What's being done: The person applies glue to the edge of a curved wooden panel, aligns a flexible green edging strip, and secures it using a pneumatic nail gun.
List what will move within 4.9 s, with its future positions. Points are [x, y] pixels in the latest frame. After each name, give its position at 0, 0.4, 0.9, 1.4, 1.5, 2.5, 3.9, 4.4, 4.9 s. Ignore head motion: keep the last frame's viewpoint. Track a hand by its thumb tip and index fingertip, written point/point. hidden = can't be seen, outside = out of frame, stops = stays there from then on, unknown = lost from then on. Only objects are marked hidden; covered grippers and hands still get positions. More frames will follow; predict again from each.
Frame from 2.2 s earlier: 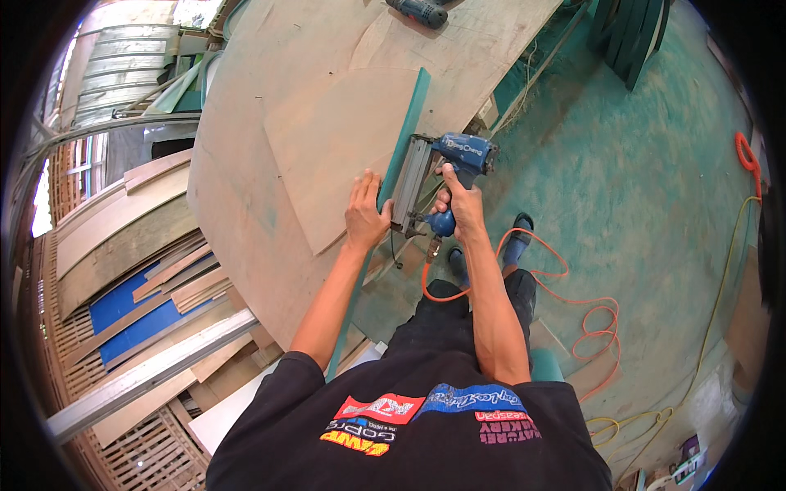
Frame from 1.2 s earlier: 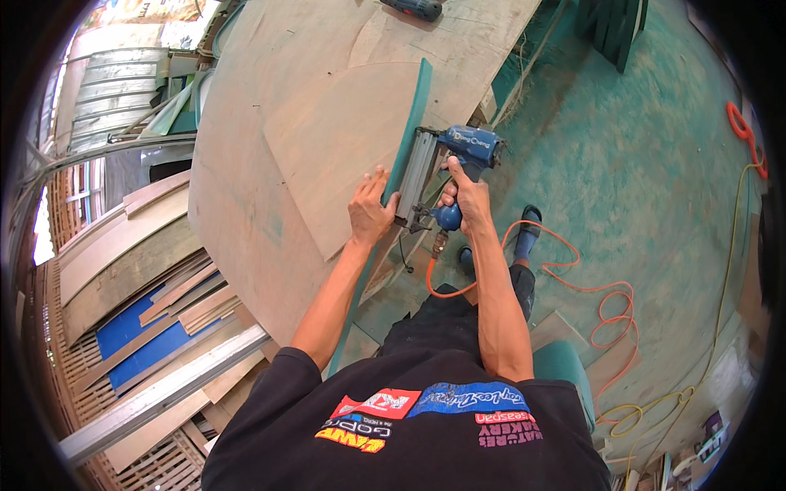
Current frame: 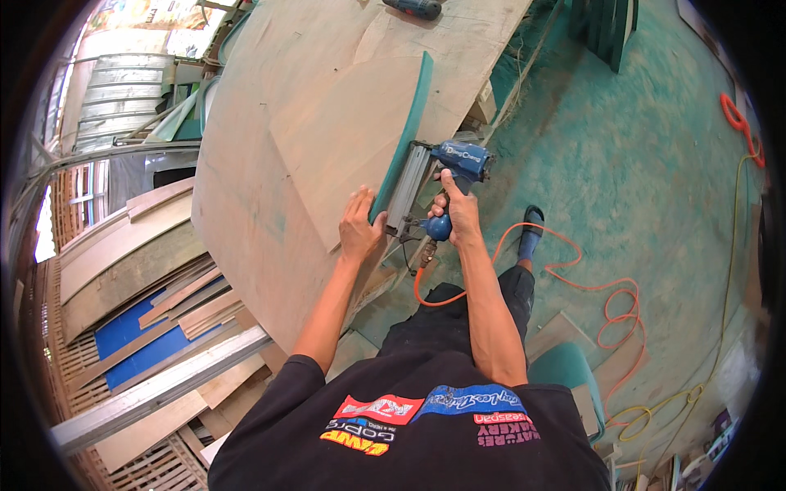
flexible green edging strip: [382, 196] [386, 192] [383, 193] [385, 193] [385, 193] [370, 228] [377, 192] [375, 189] [379, 185]
left hand: [383, 215]/[370, 191] [384, 214]/[375, 191] [380, 213]/[374, 189] [381, 210]/[376, 187] [381, 210]/[376, 187] [365, 249]/[348, 222] [371, 212]/[369, 184] [370, 207]/[370, 178] [371, 204]/[372, 174]

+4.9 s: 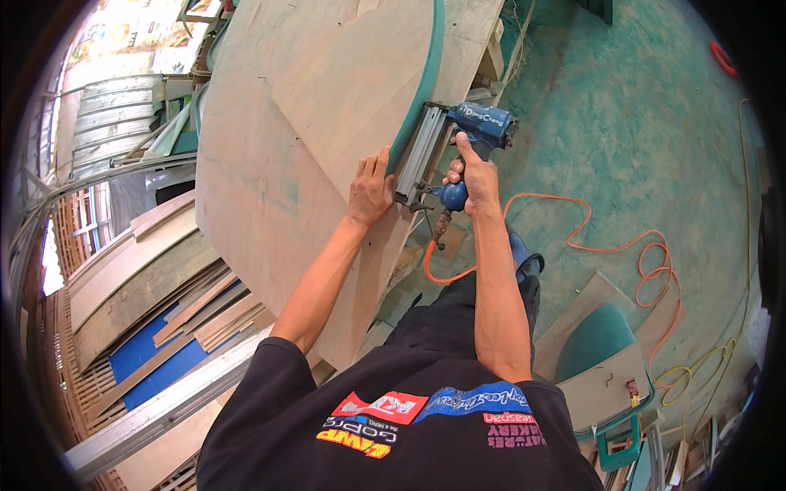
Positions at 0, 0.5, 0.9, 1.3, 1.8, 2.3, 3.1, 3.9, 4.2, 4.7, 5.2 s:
blue pneumatic nail gun: [463, 140] [462, 139] [461, 139] [461, 140] [463, 141] [463, 141] [455, 148] [437, 159] [439, 161] [458, 150] [457, 154]
flexible green edging strip: [394, 156] [395, 154] [390, 158] [389, 148] [395, 144] [400, 132] [394, 132] [418, 110] [415, 117] [389, 141] [392, 139]
left hand: [387, 177]/[387, 145] [389, 175]/[388, 141] [388, 176]/[385, 142] [386, 167]/[385, 133] [387, 165]/[389, 127] [395, 152]/[395, 112] [395, 146]/[390, 118] [399, 148]/[394, 121] [398, 152]/[391, 124] [392, 153]/[387, 121] [392, 149]/[387, 119]
right hand: [461, 135]/[455, 145] [461, 134]/[456, 146] [460, 133]/[458, 148] [459, 136]/[454, 149] [462, 135]/[456, 149] [460, 135]/[456, 149] [467, 136]/[448, 147] [454, 147]/[439, 152] [456, 149]/[441, 155] [460, 150]/[447, 160] [453, 154]/[442, 161]

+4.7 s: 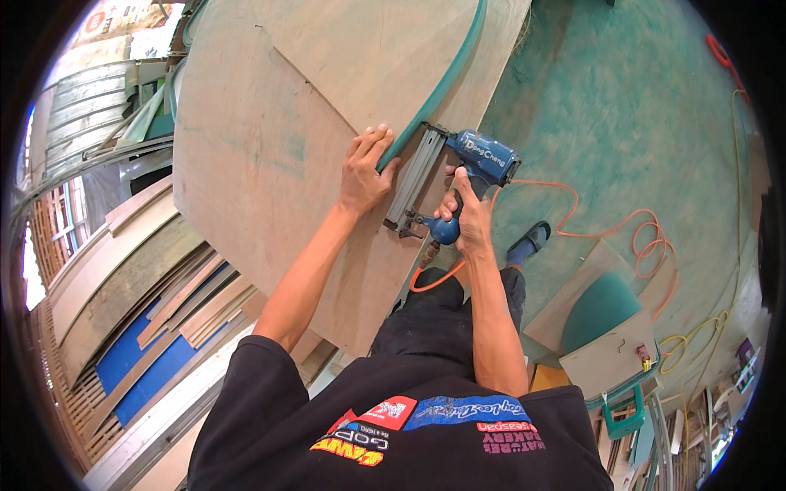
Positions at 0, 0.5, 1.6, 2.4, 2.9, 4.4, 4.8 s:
blue pneumatic nail gun: [458, 168] [457, 171] [453, 172] [449, 181] stops
flexible green edging strip: [392, 152] [394, 150] [394, 145] [380, 164] [383, 162] [391, 158] [393, 156]
left hand: [393, 162]/[391, 133] [394, 160]/[391, 132] [392, 158]/[390, 131] [382, 175]/[373, 160] [385, 173]/[381, 163] [390, 168]/[390, 124] [391, 168]/[390, 124]
right hand: [462, 170]/[447, 175] [455, 173]/[442, 175] [450, 175]/[438, 178] [448, 182]/[433, 184] stops

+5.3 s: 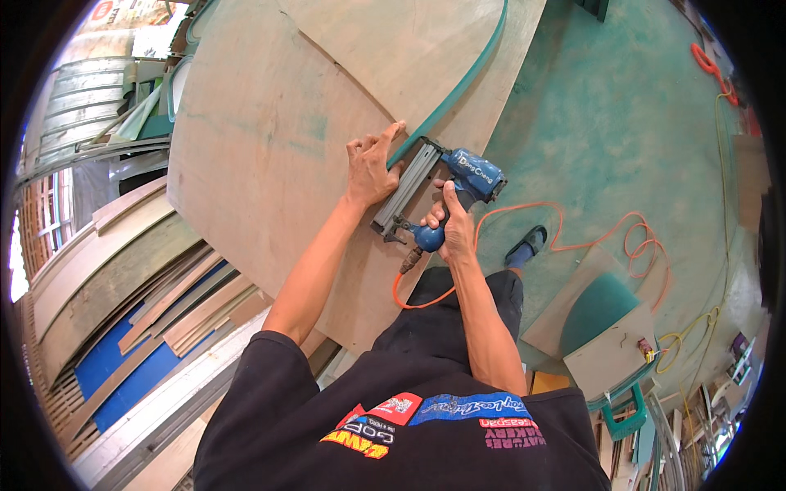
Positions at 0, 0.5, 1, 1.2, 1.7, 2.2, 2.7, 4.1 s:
blue pneumatic nail gun: [448, 184] [541, 284] [539, 302] [537, 295] [533, 306] [555, 286] [547, 300] [480, 309]
flexible green edging strip: [398, 155] [387, 196] [384, 256] [383, 261] [362, 255] [383, 266] [396, 268] [398, 262]
curved wooden panel: [405, 43] [405, 43] [378, 129] [375, 135] [338, 209] [353, 222] [347, 213] [357, 204]
left hand: [397, 166]/[400, 125] [388, 197]/[375, 169] [411, 226]/[409, 208] [413, 238]/[408, 222] [367, 257]/[355, 259] [388, 268]/[378, 271] [392, 277]/[385, 277] [389, 266]/[388, 242]
right hand: [453, 185]/[436, 186] [559, 280]/[544, 274] [555, 296]/[541, 294] [550, 291]/[536, 289] [544, 301]/[534, 301] [569, 278]/[559, 280] [560, 290]/[546, 292] [493, 308]/[475, 303]

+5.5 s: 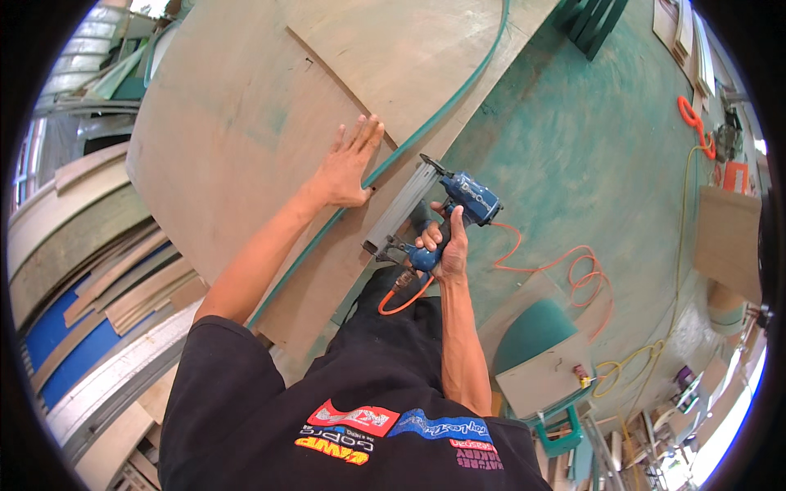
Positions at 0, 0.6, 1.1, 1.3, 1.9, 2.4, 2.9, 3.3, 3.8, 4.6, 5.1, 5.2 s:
blue pneumatic nail gun: [443, 211] [462, 231] [503, 259] [502, 258] [549, 238] [611, 189] [593, 151] [590, 155] [580, 163] [575, 180] stops
flexible green edging strip: [372, 177] [374, 167] [395, 181] [410, 178] [452, 196] [498, 200] [497, 172] [479, 171] [466, 174] [468, 154] [478, 141] [477, 145]
curved wooden panel: [403, 49] [397, 37] [400, 58] [399, 51] [402, 65] [412, 96] [383, 106] [365, 110] [357, 103] [359, 83] [379, 78] [378, 79]
left hand: [370, 185]/[380, 124] [367, 183]/[362, 165] [387, 197]/[379, 196] [406, 194]/[398, 193] [448, 215]/[441, 214] [500, 222]/[493, 226] [506, 197]/[501, 201] [491, 199]/[487, 203] [477, 196]/[470, 198] [478, 174]/[467, 173] [489, 160]/[478, 160] [489, 163]/[476, 158]
right hand: [465, 209]/[435, 206] [482, 236]/[456, 228] [526, 263]/[502, 252] [526, 264]/[502, 254] [577, 239]/[554, 230] [630, 183]/[611, 180] [612, 143]/[590, 147] [607, 148]/[587, 151] [597, 153]/[576, 158] [591, 171]/[570, 177] stops

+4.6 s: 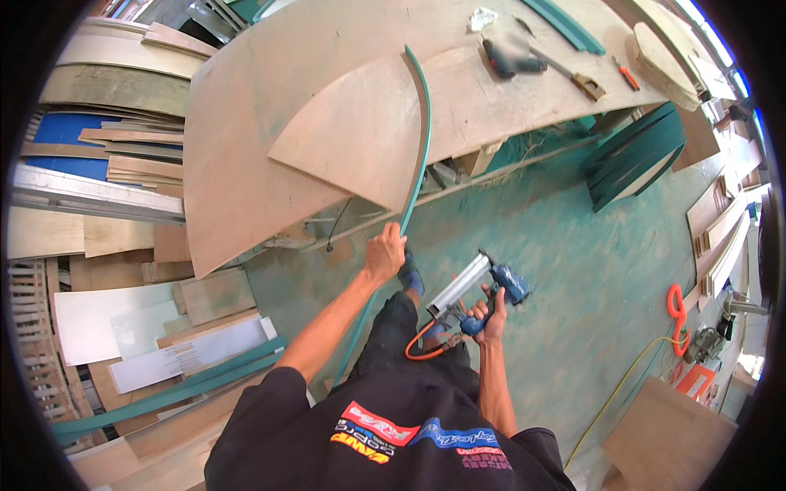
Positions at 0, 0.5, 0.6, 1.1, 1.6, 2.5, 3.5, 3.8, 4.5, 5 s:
blue pneumatic nail gun: [488, 290] [479, 284] [482, 285] [468, 275] [453, 269] [451, 267] [448, 263] [490, 290] [522, 346] [522, 349]
flexible green edging strip: [405, 221] [417, 216] [415, 218] [416, 244] [414, 248] [415, 244] [412, 237] [411, 223] [406, 250] [413, 229]
curved wooden panel: [360, 129] [372, 133] [371, 133] [377, 160] [380, 162] [379, 158] [371, 150] [361, 147] [351, 145] [354, 141]
left hand: [404, 240]/[395, 234] [417, 234]/[408, 229] [416, 236]/[408, 227] [415, 261]/[407, 224] [413, 259]/[408, 222] [412, 257]/[401, 212] [411, 251]/[399, 207] [408, 238]/[383, 215] [407, 273]/[399, 270] [409, 273]/[404, 265]
right hand: [506, 289]/[484, 285] [497, 284]/[471, 280] [499, 285]/[474, 281] [479, 272]/[459, 278] [462, 266]/[444, 275] [460, 263]/[441, 271] [461, 258]/[441, 264] [512, 286]/[491, 287] [544, 341]/[527, 340] [541, 345]/[525, 343]

